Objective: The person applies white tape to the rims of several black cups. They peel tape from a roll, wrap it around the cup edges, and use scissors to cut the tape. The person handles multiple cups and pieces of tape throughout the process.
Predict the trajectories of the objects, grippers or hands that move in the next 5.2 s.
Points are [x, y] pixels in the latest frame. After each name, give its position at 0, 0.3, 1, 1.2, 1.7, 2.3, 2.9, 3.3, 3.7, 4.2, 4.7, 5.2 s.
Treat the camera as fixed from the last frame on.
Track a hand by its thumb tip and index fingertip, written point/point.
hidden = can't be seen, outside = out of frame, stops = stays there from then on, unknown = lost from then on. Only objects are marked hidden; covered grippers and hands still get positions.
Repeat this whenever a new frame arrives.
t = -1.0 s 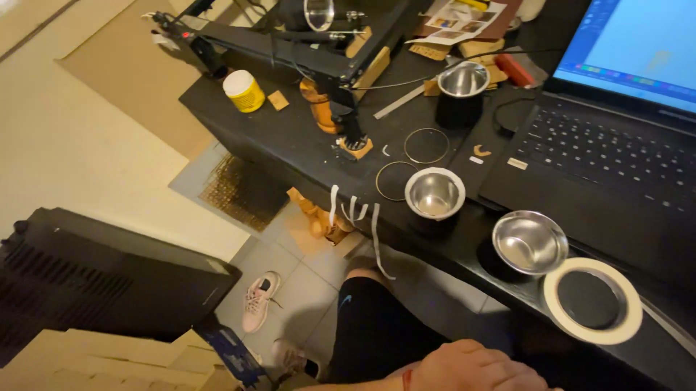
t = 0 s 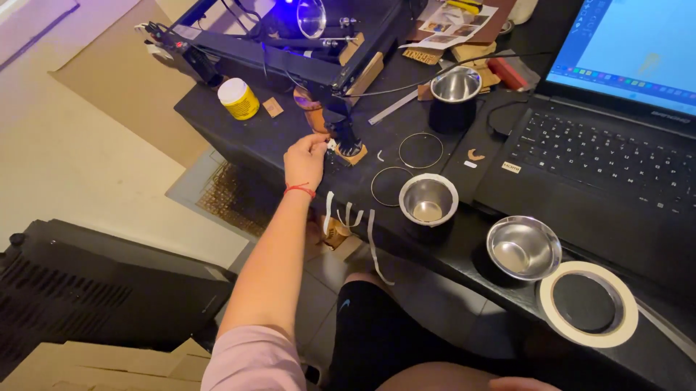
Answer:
strip of white tape: hidden hidden hidden hidden hidden hidden [446, 206] [450, 157] [412, 106] [399, 181] [470, 354] outside
left hand: [324, 145]/[326, 138] [295, 149]/[309, 146] [432, 250]/[390, 202] [428, 238]/[418, 197] [425, 228]/[431, 227] [421, 217]/[457, 206] [468, 194]/[464, 197] [454, 143]/[459, 142] [408, 75]/[414, 80] [382, 158]/[392, 170] [412, 246]/[426, 250] outside

